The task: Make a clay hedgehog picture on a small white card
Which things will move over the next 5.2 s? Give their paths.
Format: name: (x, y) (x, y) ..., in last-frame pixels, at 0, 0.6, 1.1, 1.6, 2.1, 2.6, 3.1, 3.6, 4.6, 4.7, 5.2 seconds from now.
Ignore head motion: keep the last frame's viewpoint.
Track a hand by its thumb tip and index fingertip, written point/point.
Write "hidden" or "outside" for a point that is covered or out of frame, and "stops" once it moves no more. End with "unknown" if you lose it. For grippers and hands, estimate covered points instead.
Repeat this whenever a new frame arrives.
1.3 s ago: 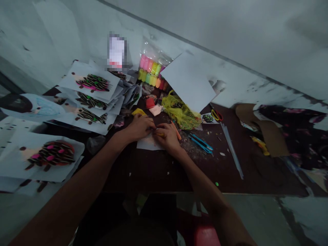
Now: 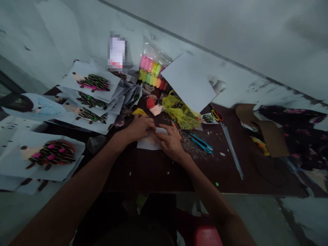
right hand: (160, 139)/(153, 134) (162, 143)/(157, 137) (158, 144)/(155, 139) (163, 146)/(158, 138) (158, 140)/(156, 134) (157, 141)/(154, 133) (163, 143)/(161, 135) (162, 146)/(160, 139) (162, 145)/(163, 138) (162, 145)/(162, 138) (161, 143)/(160, 136)

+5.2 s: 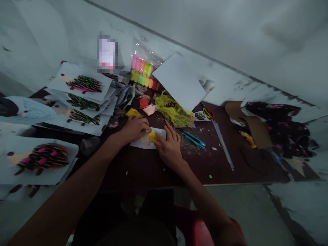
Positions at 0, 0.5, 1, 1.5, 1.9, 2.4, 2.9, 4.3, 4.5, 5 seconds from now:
left hand: (145, 129)/(151, 132) (145, 129)/(151, 132) (146, 126)/(150, 127) (145, 125)/(148, 126) (143, 121)/(146, 125) (146, 124)/(153, 127) (149, 139)/(153, 129) stops
right hand: (156, 141)/(155, 134) (156, 140)/(155, 133) (164, 131)/(161, 126) (168, 129)/(162, 124) (165, 132)/(158, 127) (161, 136)/(153, 129) (161, 136)/(154, 133) (160, 140)/(152, 136) (158, 141)/(150, 137) (161, 140)/(153, 137)

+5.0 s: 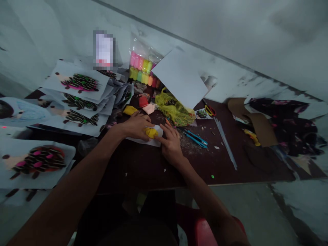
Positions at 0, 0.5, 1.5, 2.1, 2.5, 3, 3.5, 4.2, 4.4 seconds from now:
left hand: (148, 139)/(153, 129) (148, 139)/(152, 130) (145, 138)/(152, 129) (142, 138)/(150, 130) (142, 137)/(150, 130) (142, 137)/(151, 130) (142, 137)/(151, 131) stops
right hand: (161, 140)/(153, 137) (162, 138)/(155, 133) (161, 139)/(153, 136) (158, 140)/(150, 135) (155, 141)/(147, 136) (157, 138)/(149, 130) (153, 140)/(145, 134) (154, 138)/(147, 136) (153, 140)/(146, 137)

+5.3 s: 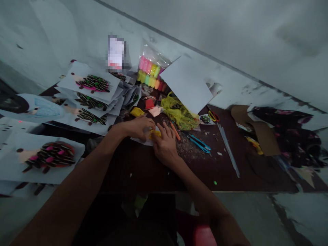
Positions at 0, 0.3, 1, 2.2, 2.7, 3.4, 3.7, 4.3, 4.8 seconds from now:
left hand: (144, 138)/(153, 132) (144, 139)/(153, 133) (144, 138)/(154, 132) (144, 138)/(154, 131) (145, 120)/(153, 118) (147, 123)/(148, 124) (148, 122)/(150, 122) (147, 124)/(150, 126) (148, 124)/(150, 128)
right hand: (154, 141)/(151, 136) (154, 141)/(150, 133) (153, 143)/(150, 135) (153, 148)/(148, 141) (162, 141)/(157, 134) (161, 134)/(153, 130) (160, 134)/(153, 129) (159, 133)/(151, 129) (158, 134)/(148, 129)

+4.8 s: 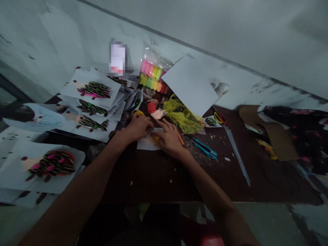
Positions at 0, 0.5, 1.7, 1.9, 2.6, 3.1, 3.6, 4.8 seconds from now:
right hand: (160, 138)/(150, 134) (160, 140)/(153, 136) (161, 139)/(152, 134) (162, 138)/(153, 133) (161, 139)/(154, 134) (161, 140)/(152, 134) (158, 139)/(149, 133) (165, 138)/(157, 131)

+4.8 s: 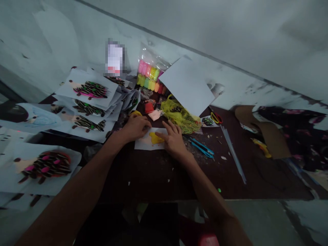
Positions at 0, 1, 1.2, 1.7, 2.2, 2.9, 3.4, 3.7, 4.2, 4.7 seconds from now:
left hand: (147, 128)/(150, 129) (149, 128)/(152, 130) (149, 129)/(153, 131) (155, 144)/(151, 134) (152, 145)/(151, 134) stops
right hand: (163, 138)/(155, 131) (166, 139)/(156, 135) (168, 139)/(157, 135) (169, 139)/(158, 135) (169, 139)/(157, 135) (165, 139)/(155, 134) (163, 139)/(153, 134) (170, 137)/(158, 132) (171, 137)/(160, 131) (168, 139)/(156, 133)

